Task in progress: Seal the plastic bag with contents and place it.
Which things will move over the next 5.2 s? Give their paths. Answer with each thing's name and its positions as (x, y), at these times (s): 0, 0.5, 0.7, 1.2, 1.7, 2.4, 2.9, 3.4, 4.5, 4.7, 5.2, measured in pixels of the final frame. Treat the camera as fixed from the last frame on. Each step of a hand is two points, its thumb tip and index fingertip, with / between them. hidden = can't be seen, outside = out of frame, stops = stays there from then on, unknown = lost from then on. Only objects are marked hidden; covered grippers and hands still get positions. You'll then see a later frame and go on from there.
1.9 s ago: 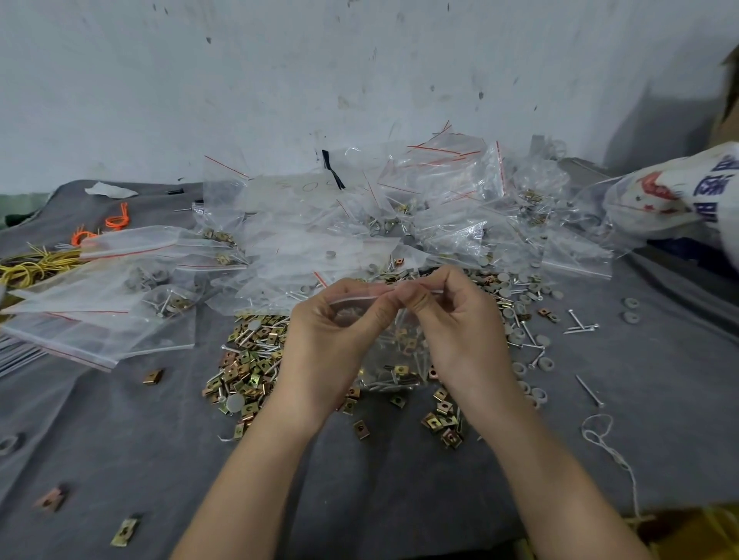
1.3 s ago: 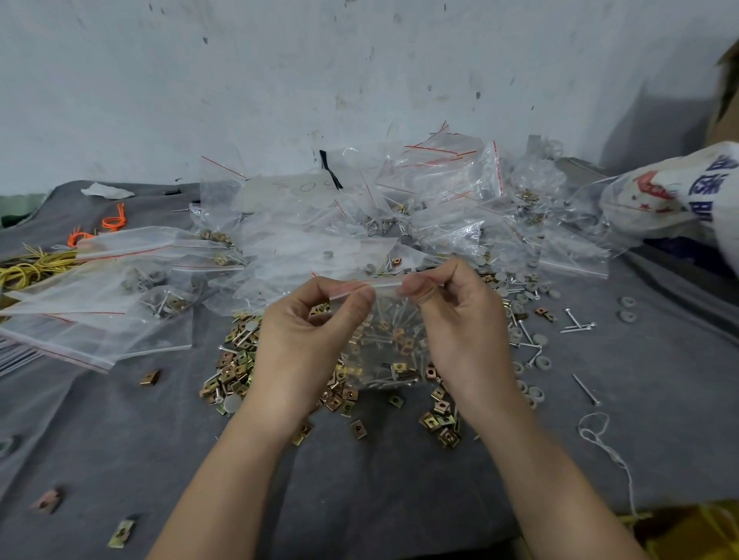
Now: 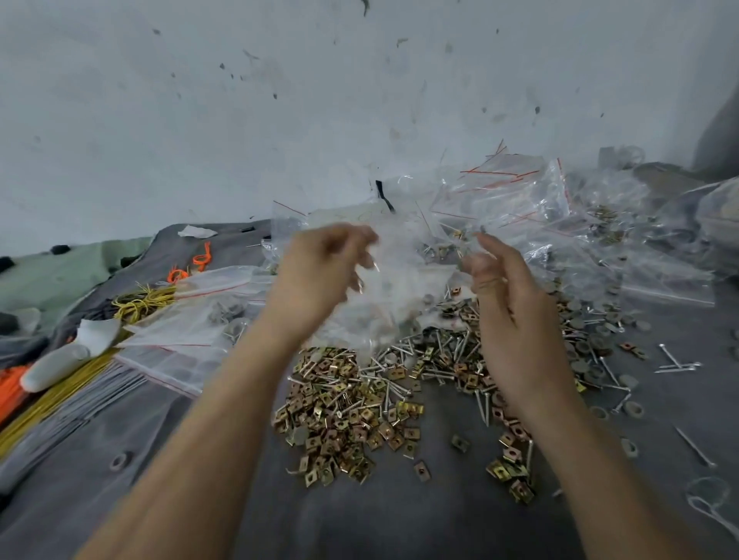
filled clear zip bag: (387, 289) (292, 271) (288, 266) stops
clear zip bag with red strip: (376, 300) (376, 300) (376, 300) (388, 293) (379, 278) (480, 326) (476, 358) (487, 335) (467, 338) (465, 337) (457, 334)
left hand: (362, 232)/(377, 239) (254, 254)/(261, 255) (368, 297)/(360, 285) (392, 286)/(389, 298) (326, 227)/(342, 233) (405, 339)/(419, 321) (404, 335)/(440, 349) (440, 353)/(454, 360) (444, 342)/(453, 360) (447, 344)/(450, 362) (445, 347)/(449, 369)
right hand: (486, 259)/(475, 230) (443, 324)/(448, 297) (436, 343)/(438, 319) (437, 340)/(437, 322) (458, 297)/(464, 281) (530, 291)/(539, 283) (541, 316)/(568, 298) (564, 333)/(589, 298) (449, 353)/(441, 358) (450, 349)/(451, 364) (449, 352)/(457, 365)

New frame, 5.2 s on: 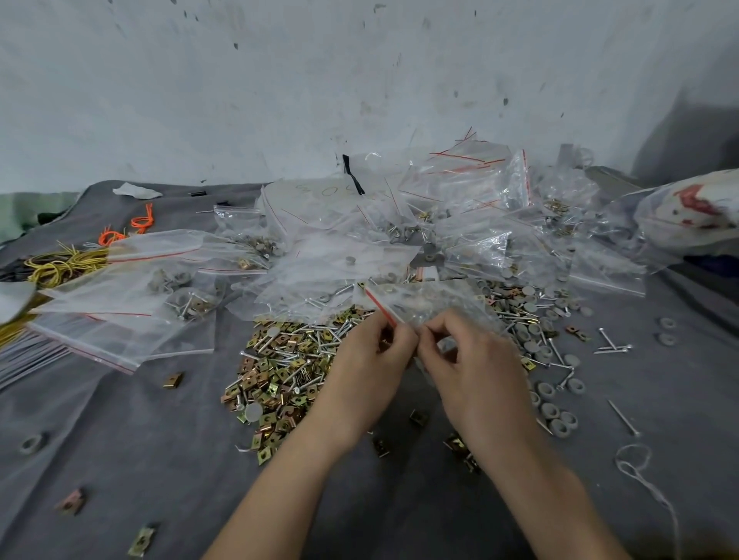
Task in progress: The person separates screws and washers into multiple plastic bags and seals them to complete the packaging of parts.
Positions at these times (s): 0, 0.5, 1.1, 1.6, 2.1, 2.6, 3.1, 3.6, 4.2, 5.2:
clear zip bag with red strip: (427, 309) (428, 312) (427, 312) (431, 300) (433, 311) (447, 304) (424, 310) (431, 321) (468, 272) (404, 328)
left hand: (411, 324)/(414, 345) (406, 332)/(407, 354) (403, 337)/(415, 353) (405, 328)/(399, 356) (404, 343)/(411, 370) (414, 345)/(396, 369) (411, 334)/(401, 354) (400, 336)/(394, 334) (403, 324)/(420, 335) (349, 290)/(349, 297)
right hand: (415, 328)/(421, 342) (411, 338)/(404, 328) (406, 341)/(409, 346) (414, 333)/(425, 342) (400, 351)/(400, 335) (432, 339)/(441, 329) (420, 337)/(425, 326) (459, 316)/(460, 298) (413, 327)/(408, 306) (424, 363)/(433, 283)

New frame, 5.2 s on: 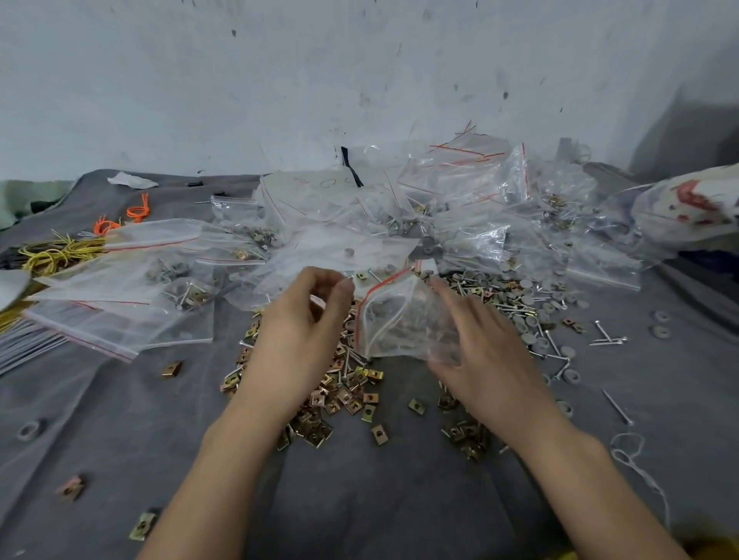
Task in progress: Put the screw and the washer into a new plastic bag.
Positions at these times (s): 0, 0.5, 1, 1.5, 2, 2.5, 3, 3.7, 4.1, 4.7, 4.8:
clear zip bag with red strip: (404, 318) (450, 353) (479, 384) (463, 346) (412, 323) (413, 327) (435, 315) (549, 249) (620, 237) (659, 242) (654, 240)
left hand: (350, 279)/(350, 286) (409, 328)/(412, 328) (413, 339)/(420, 338) (411, 343)/(411, 343) (380, 330)/(382, 333) (415, 335)/(416, 337) (309, 322)/(308, 318) (391, 313)/(394, 297) (496, 288)/(487, 267) (534, 306)/(519, 283) (519, 294)/(508, 275)
right hand: (423, 353)/(433, 274) (453, 295)/(424, 268) (437, 266)/(433, 319) (441, 221)/(448, 279) (374, 399)/(393, 250) (389, 371)/(385, 281) (414, 335)/(417, 275) (515, 252)/(591, 202) (583, 232)/(662, 195) (626, 235)/(707, 202) (620, 236)/(700, 200)

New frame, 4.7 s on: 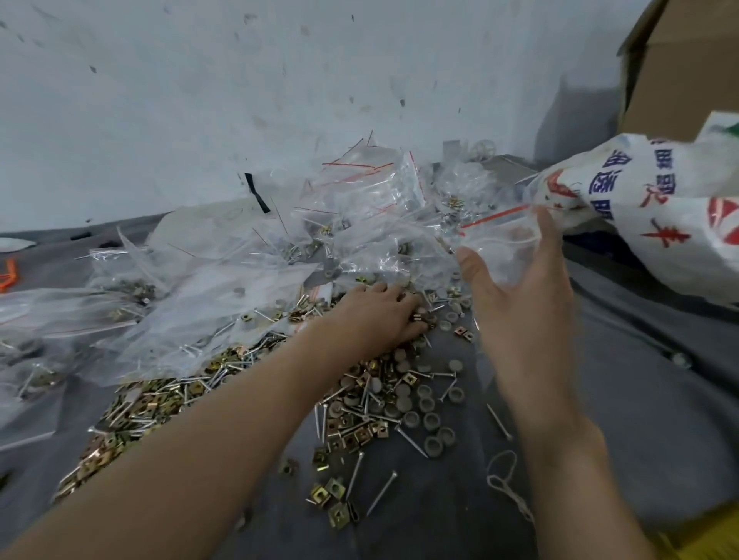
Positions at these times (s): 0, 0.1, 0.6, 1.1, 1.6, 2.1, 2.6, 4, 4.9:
clear zip bag with red strip: (500, 248) (495, 246) (422, 276) (335, 315) (333, 322) (342, 322) (335, 324) (309, 327) (321, 321)
left hand: (425, 321)/(414, 296) (407, 311)/(400, 290) (305, 311)/(290, 321) (219, 318)/(229, 337) (215, 349)/(221, 329) (240, 347)/(258, 323) (207, 316)/(223, 306) (254, 298)/(259, 265) (244, 335)/(269, 319)
right hand: (465, 246)/(537, 201) (459, 248)/(530, 200) (393, 289)/(440, 225) (313, 335)/(340, 260) (311, 348)/(331, 273) (320, 347)/(340, 275) (317, 352)/(336, 274) (290, 359)/(312, 271) (314, 354)/(323, 260)

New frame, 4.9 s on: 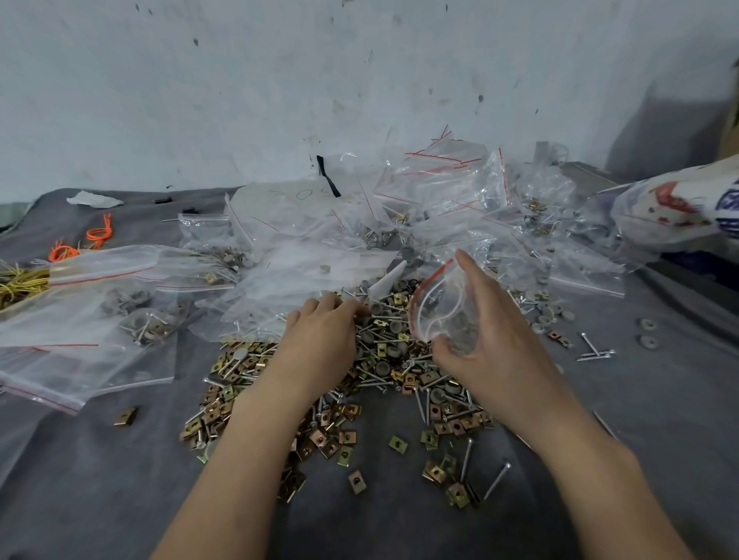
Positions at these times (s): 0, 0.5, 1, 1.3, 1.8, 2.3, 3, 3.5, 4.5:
gray washer: hidden hidden hidden (336, 286) (335, 279) (364, 285) hidden hidden hidden
left hand: (347, 312)/(367, 300) (356, 323)/(377, 306) (348, 298)/(350, 291) (329, 284)/(348, 274) (334, 282)/(349, 259) (363, 281)/(382, 264) (346, 294)/(356, 276) (364, 321)/(365, 311) (333, 269)/(341, 267)

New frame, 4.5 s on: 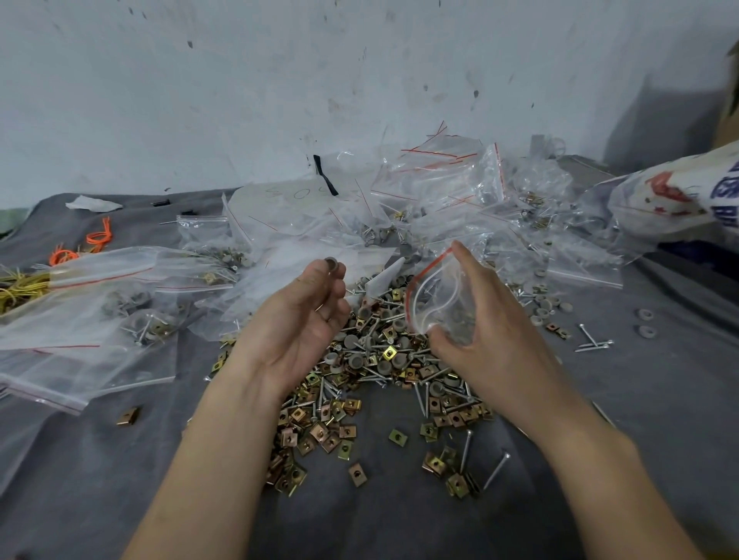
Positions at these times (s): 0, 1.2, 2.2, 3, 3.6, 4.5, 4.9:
clear zip bag with red strip: (441, 299) (440, 296) (440, 296) (440, 297) (461, 277) (517, 300) (522, 308)
gray washer: (330, 267) (341, 287) (339, 288) hidden hidden hidden hidden
left hand: (329, 265)/(337, 263) (352, 299)/(345, 265) (348, 302)/(354, 271) (415, 269)/(412, 239) (335, 290)/(342, 276) (360, 309)/(370, 301) (354, 300)/(356, 295)
right hand: (427, 328)/(453, 238) (426, 327)/(452, 238) (426, 328)/(450, 238) (426, 330)/(449, 238) (439, 307)/(482, 224) (582, 227)/(528, 214) (599, 223)/(525, 214)

